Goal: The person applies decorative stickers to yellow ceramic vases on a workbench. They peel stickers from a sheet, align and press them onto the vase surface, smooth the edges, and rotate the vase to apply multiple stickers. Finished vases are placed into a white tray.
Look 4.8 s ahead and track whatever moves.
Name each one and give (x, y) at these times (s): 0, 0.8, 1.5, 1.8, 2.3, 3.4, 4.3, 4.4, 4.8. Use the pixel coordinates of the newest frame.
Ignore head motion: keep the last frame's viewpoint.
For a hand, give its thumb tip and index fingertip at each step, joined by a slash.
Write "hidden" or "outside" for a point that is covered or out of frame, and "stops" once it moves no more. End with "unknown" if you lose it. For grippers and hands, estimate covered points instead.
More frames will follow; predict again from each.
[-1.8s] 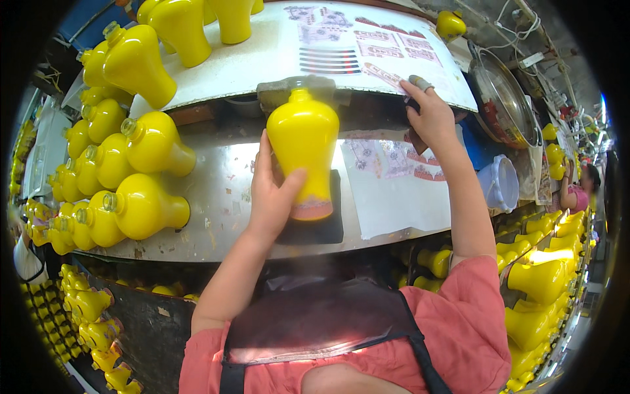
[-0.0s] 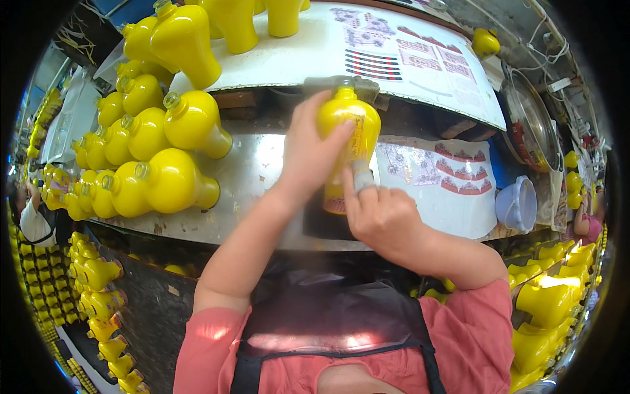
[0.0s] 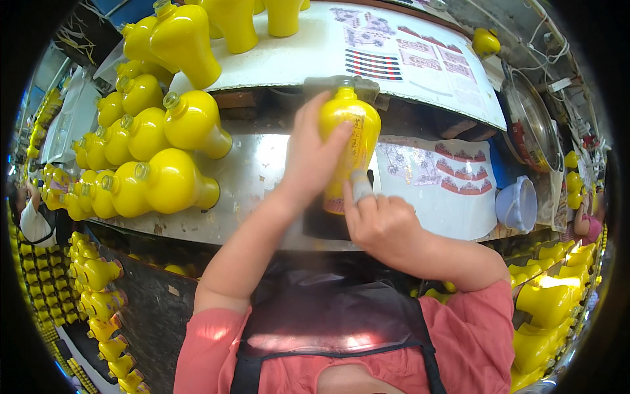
dark brown scraper: hidden (383, 182) (382, 216) (368, 216) (376, 186) (397, 173) (371, 217) stops
left hand: (349, 127)/(318, 95) (352, 167)/(309, 112) (326, 167)/(308, 126) (335, 171)/(307, 126) (345, 155)/(337, 106) (339, 163)/(305, 112) (338, 172)/(309, 126) stops
right hand: (349, 204)/(362, 209) (364, 143)/(351, 108) (364, 171)/(381, 124) (358, 170)/(383, 126) (359, 132)/(369, 102) (375, 114)/(374, 103) (356, 165)/(374, 127) stops

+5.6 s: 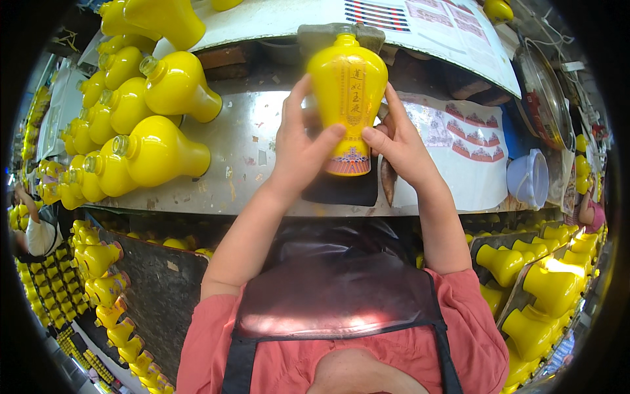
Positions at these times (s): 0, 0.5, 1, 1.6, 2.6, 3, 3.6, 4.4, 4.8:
dark brown scraper: (388, 181) (381, 179) (383, 150) (383, 139) (383, 178) (382, 179) (379, 181) (383, 150) (383, 142)
left hand: (341, 128)/(306, 79) (340, 128)/(305, 80) (351, 127)/(308, 65) (354, 130)/(310, 68) (327, 128)/(305, 82) unknown
right hand: (360, 129)/(377, 85) (362, 124)/(381, 81) (360, 91)/(383, 53) (367, 82)/(362, 54) (361, 131)/(385, 78) (364, 126)/(383, 81) (363, 128)/(386, 81) (358, 103)/(381, 55) (352, 87)/(374, 56)

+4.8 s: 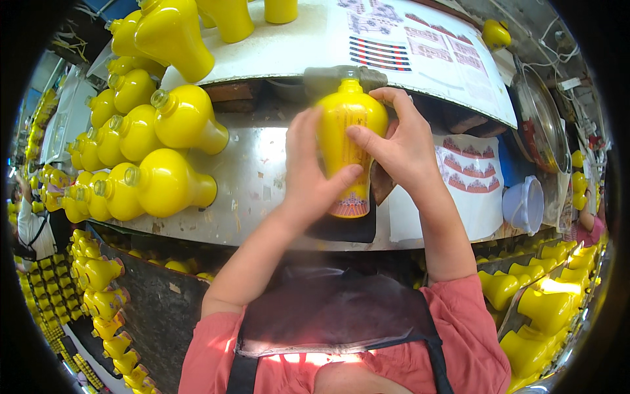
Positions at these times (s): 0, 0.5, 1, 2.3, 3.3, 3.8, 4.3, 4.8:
dark brown scraper: (382, 183) (381, 183) (391, 163) (384, 149) (383, 185) (382, 212) (374, 205) (376, 180)
left hand: (355, 170)/(316, 110) (356, 170)/(317, 110) (357, 170)/(316, 110) (333, 169)/(307, 122) (323, 167)/(304, 124) (329, 165)/(311, 127) (339, 139)/(317, 92) (345, 106)/(337, 91)
right hand: (354, 131)/(376, 98) (354, 129)/(376, 99) (356, 109)/(374, 95) (384, 150)/(395, 132) (386, 178)/(386, 167) (362, 171)/(369, 136) (354, 161)/(386, 111) (359, 130)/(376, 98)

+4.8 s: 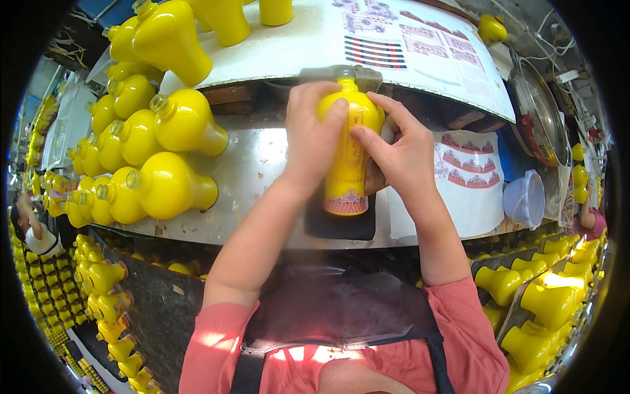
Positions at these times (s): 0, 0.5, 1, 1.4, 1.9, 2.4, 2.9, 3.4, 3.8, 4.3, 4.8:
dark brown scraper: (374, 177) (377, 182) (380, 188) (382, 192) (387, 182) (397, 174) (361, 90) (349, 90) (352, 76) (365, 91) (388, 103)
left hand: (341, 105)/(333, 91) (337, 99)/(335, 91) (340, 95)/(339, 89) (342, 94)/(339, 89) (336, 106)/(336, 92) (333, 104)/(337, 93) (346, 120)/(330, 87) (357, 128)/(323, 84) (356, 108)/(332, 75) (332, 91)/(333, 83) (342, 92)/(338, 90)
right hand: (355, 128)/(371, 96) (355, 137)/(352, 100) (357, 135)/(360, 92) (358, 136)/(363, 93) (362, 124)/(372, 96) (375, 110)/(373, 94) (366, 88)/(364, 68) (351, 85)/(344, 63) (355, 72)/(353, 52) (366, 85)/(367, 69) (397, 96)/(401, 80)

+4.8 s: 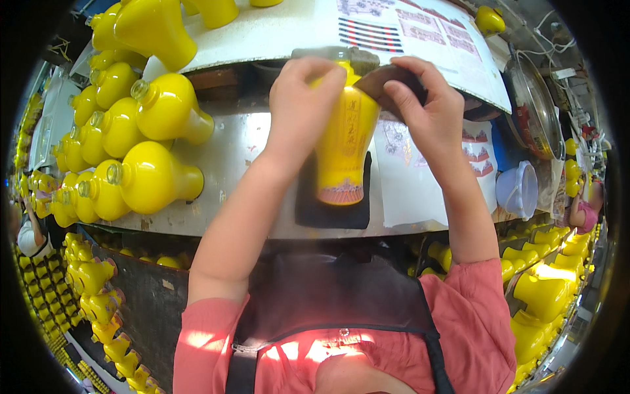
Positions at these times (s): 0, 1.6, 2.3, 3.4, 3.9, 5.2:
yellow ceramic vase: (345, 134) (344, 133) (345, 133) (340, 129) (336, 128) (333, 117)
dark brown scraper: (385, 87) (375, 88) (341, 74) (353, 181) (366, 122) (340, 174)
calligraphy text sticker: (351, 126) (348, 128) (353, 124) (332, 135) (335, 125) (362, 111)
left hand: (335, 74)/(331, 73) (348, 107)/(326, 70) (360, 120)/(317, 63) (322, 89)/(312, 73) (343, 149)/(292, 98) (345, 184)/(319, 128)
right hand: (395, 80)/(399, 64) (380, 86)/(389, 67) (342, 64)/(334, 51) (366, 188)/(369, 191) (374, 113)/(382, 98) (358, 177)/(359, 178)

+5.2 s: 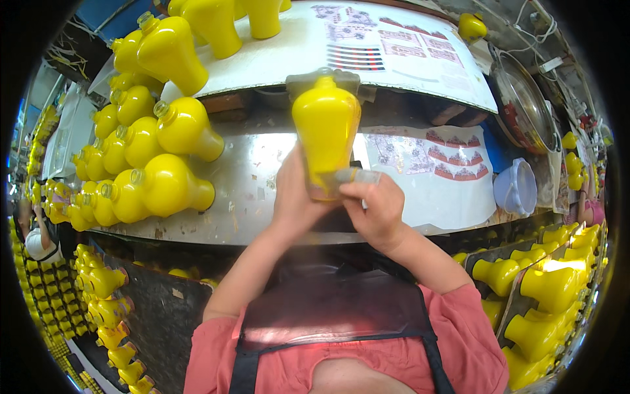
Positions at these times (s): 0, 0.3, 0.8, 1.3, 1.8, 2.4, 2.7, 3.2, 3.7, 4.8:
dark brown scraper: (333, 181) (339, 170) (417, 206) (407, 248) hidden hidden hidden (450, 216) hidden (377, 167)
lotus flower sticker: (411, 155) (411, 155) (413, 155) (406, 185) (412, 209) (414, 209) (418, 211) (407, 187) (339, 128) (335, 138)
left hand: (340, 193)/(314, 143) (334, 193)/(308, 138) (328, 193)/(304, 145) (330, 188)/(303, 140) (307, 148)/(284, 117) (330, 143)/(303, 106) (331, 145)/(302, 108) (327, 142)/(304, 107) (311, 125)/(294, 103) (334, 163)/(294, 109)
right hand: (350, 184)/(349, 182) (343, 182)/(347, 174) (424, 183)/(423, 168) (413, 225)/(414, 199) (414, 236)/(413, 225) (414, 241)/(414, 223) (420, 238)/(415, 226) (421, 174)/(420, 190) (340, 184)/(340, 146) (348, 125)/(351, 91)

